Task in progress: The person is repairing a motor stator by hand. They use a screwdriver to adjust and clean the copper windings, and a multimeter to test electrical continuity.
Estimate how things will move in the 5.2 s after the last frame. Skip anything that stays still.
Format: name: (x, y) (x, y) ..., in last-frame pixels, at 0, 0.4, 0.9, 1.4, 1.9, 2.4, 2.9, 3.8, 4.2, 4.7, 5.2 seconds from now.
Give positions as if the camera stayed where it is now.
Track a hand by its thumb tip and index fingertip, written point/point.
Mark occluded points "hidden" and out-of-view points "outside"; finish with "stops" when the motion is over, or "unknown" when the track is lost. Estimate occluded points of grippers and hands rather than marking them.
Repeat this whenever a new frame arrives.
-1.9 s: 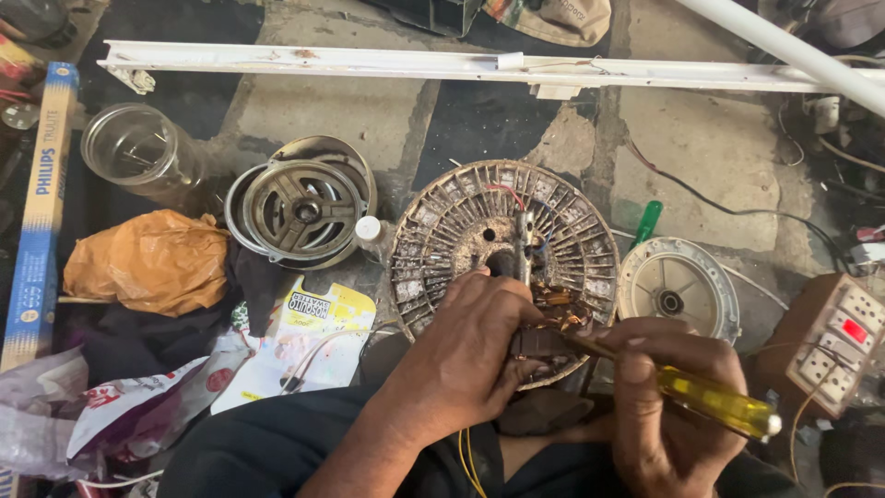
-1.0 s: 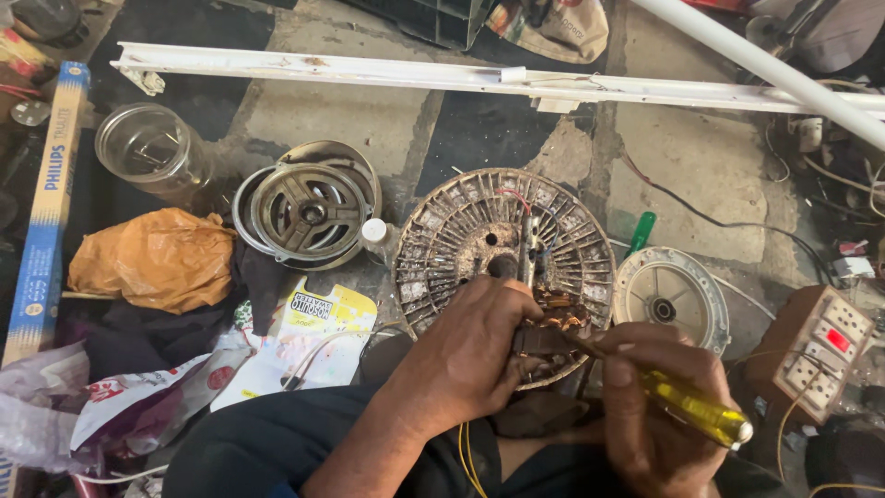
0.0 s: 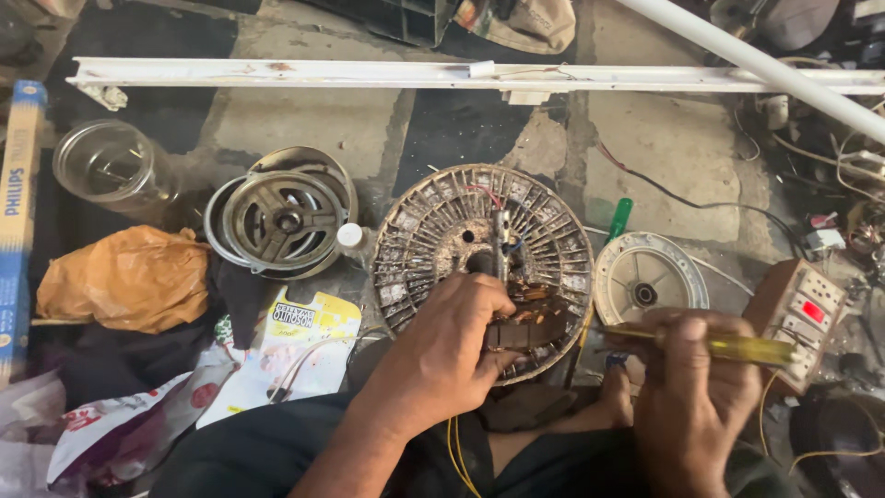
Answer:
copper-wound motor stator: (520, 324) (521, 318) (502, 327) (508, 326) (508, 319) (508, 323) (510, 327) (513, 330) stops
yellow-handled screwdriver: (712, 346) (594, 316) (587, 340) (662, 344) (656, 381) (608, 424) (661, 408) (624, 403) (675, 366) (642, 347) (637, 393)
left hand: (515, 356)/(504, 305) (525, 352)/(519, 286) (522, 366)/(493, 299) (518, 365)/(489, 296) (517, 358)/(483, 290) (520, 367)/(491, 295) (523, 368)/(493, 300) (522, 367)/(500, 304) (526, 366)/(499, 303) (531, 370)/(502, 303) (536, 370)/(506, 303)
right hand: (695, 323)/(681, 323) (574, 323)/(554, 302) (563, 342)/(545, 327) (669, 337)/(643, 321) (635, 374)/(628, 359) (565, 390)/(574, 378) (622, 377)/(627, 366) (572, 372)/(599, 358) (666, 357)/(654, 341) (635, 342)/(621, 324) (593, 374)/(610, 355)

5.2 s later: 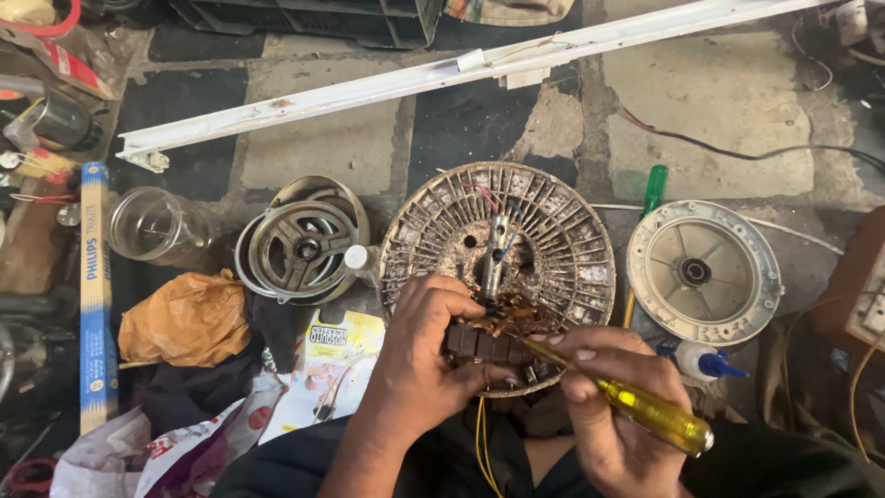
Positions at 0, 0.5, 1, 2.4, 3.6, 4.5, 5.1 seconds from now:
yellow-handled screwdriver: (622, 397) (668, 404) (641, 405) (679, 405) (703, 345) (599, 347) (692, 351)
left hand: (521, 376)/(476, 310) (511, 374)/(475, 313) (516, 376)/(479, 310) (521, 375)/(479, 313) (516, 377)/(470, 313) (500, 371)/(469, 298) (501, 367)/(464, 297)
right hand: (571, 378)/(591, 356) (629, 381)/(630, 371) (589, 380)/(599, 364) (653, 386)/(652, 363) (662, 334)/(654, 318) (559, 353)/(559, 329) (683, 347)/(651, 327)

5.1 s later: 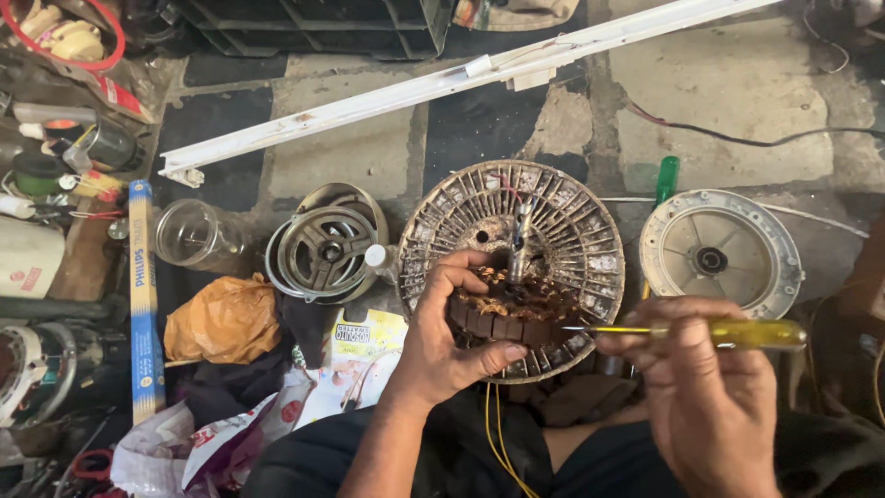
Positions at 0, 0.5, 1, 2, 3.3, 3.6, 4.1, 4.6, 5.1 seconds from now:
copper-wound motor stator: (509, 313) (511, 316) (513, 318) (516, 319) (525, 319) (526, 318) (529, 312) (516, 320) (514, 326)
yellow-handled screwdriver: (705, 333) (650, 358) (610, 402) (626, 385) (746, 363) (713, 361) (689, 388) (689, 393) (636, 390)
left hand: (518, 354)/(481, 290) (523, 361)/(484, 294) (524, 355)/(485, 293) (533, 356)/(491, 296) (535, 354)/(493, 298) (537, 352)/(496, 293) (541, 351)/(499, 292) (536, 355)/(488, 295) (537, 361)/(487, 301)
right hand: (695, 329)/(663, 312) (602, 339)/(606, 318) (550, 364)/(571, 349) (570, 359)/(580, 339) (705, 341)/(690, 324) (666, 340)/(659, 320) (638, 356)/(644, 340) (635, 360)/(644, 351) (582, 357)/(592, 343)

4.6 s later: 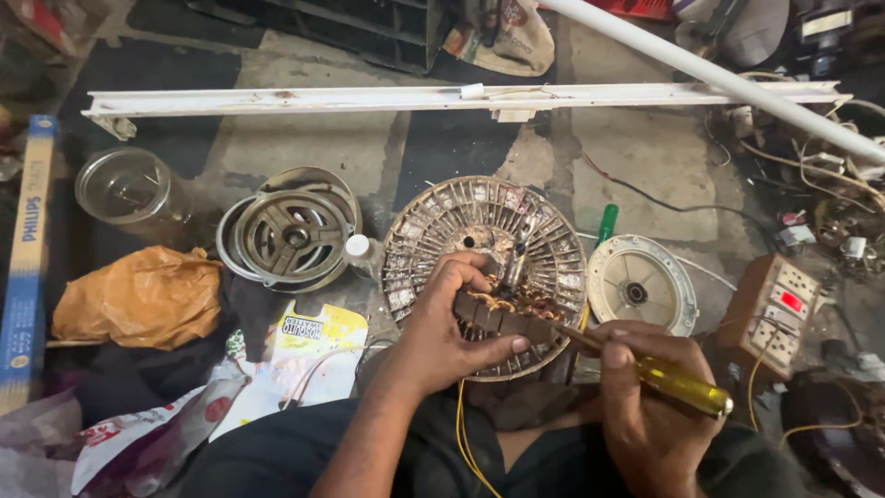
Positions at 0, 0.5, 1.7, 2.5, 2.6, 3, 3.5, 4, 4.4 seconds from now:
copper-wound motor stator: (506, 313) (513, 316) (511, 313) (511, 308) (513, 308) (513, 308) (492, 297) (478, 279) (474, 279)
yellow-handled screwdriver: (658, 375) (623, 370) (620, 366) (669, 370) (660, 365) (628, 376) (583, 317) (566, 335) (550, 332)
left hand: (520, 345)/(484, 288) (522, 351)/(482, 292) (523, 348)/(482, 294) (520, 344)/(483, 291) (521, 343)/(484, 292) (524, 343)/(490, 293) (509, 330)/(472, 254) (484, 268)/(464, 235) (479, 261)/(466, 233)
right hand: (617, 348)/(623, 342) (576, 343)/(587, 331) (578, 344)/(586, 332) (631, 348)/(637, 340) (621, 343)/(624, 333) (581, 351)/(590, 337) (554, 322)/(552, 304) (530, 332)/(525, 319) (517, 334)/(523, 326)

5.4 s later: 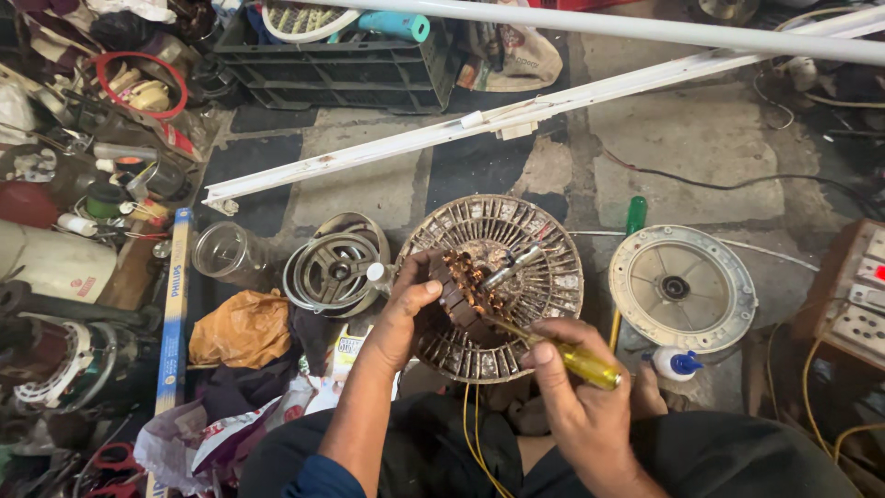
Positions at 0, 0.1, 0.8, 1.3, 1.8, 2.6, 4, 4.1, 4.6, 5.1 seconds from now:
copper-wound motor stator: (462, 293) (465, 293) (472, 293) (490, 296) stops
yellow-handled screwdriver: (564, 356) (562, 360) (535, 387) (682, 374) (682, 364) outside (584, 488) (575, 492) (763, 426) hidden
yellow test lead wire: (465, 418) (465, 418) (465, 418) (465, 418) (465, 418) (443, 417) (537, 388) (514, 380) (427, 418) (399, 364)
yellow test lead wire: (477, 418) (477, 418) (477, 418) (477, 418) (477, 418) (457, 420) (558, 385) (537, 377) (451, 436) (435, 382)
left hand: (430, 287)/(443, 254) (430, 289)/(443, 254) (445, 283)/(450, 255) (463, 277)/(462, 262) (450, 280)/(445, 252) (447, 496)/(461, 465) outside/(449, 487) (442, 479)/(467, 462) (441, 465)/(451, 461) (412, 399)/(418, 390)
right hand: (540, 348)/(539, 329) (535, 351)/(538, 331) (516, 379)/(517, 345) (656, 343)/(638, 353) (652, 344)/(641, 355) outside (534, 468)/(517, 461) (524, 477)/(515, 476) (714, 405)/(683, 410) outside

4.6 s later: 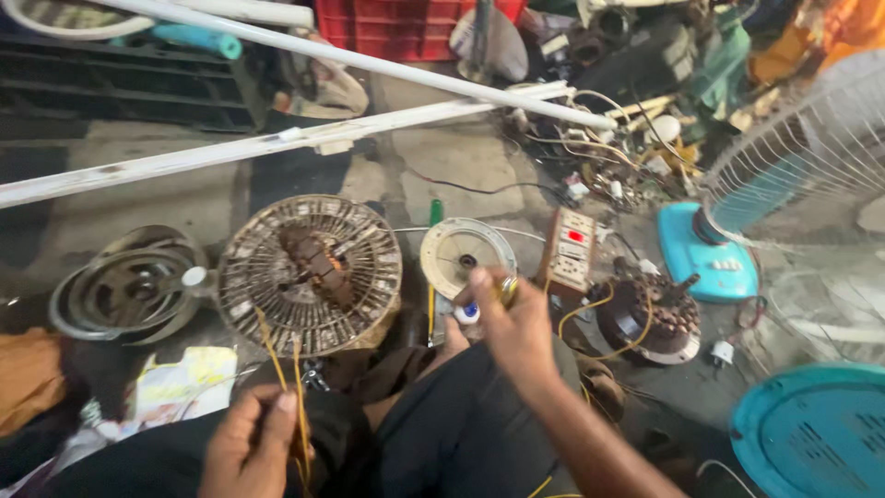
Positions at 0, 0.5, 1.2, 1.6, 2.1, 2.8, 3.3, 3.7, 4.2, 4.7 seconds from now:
yellow-handled screwdriver: (506, 289) hidden hidden hidden (419, 341) (471, 254) (448, 257) stops
yellow test lead wire: (274, 360) (232, 353) (201, 359) (210, 329) (344, 305) (301, 286) stops
yellow test lead wire: (299, 376) (274, 367) (242, 365) (258, 343) (387, 303) (444, 240) (421, 243) stops
left hand: (291, 398)/(300, 397) (251, 383)/(257, 377) (216, 391)/(223, 382) (244, 394)/(242, 384) (374, 343)/(372, 333) (294, 316)/(284, 294) (297, 310)/(291, 287) stops
right hand: (480, 282)/(467, 296) (618, 269)/(630, 262) (618, 246)/(612, 245) (595, 251)/(593, 242) (391, 340)/(376, 341) (457, 245)/(463, 244) (434, 250)/(439, 249) stops

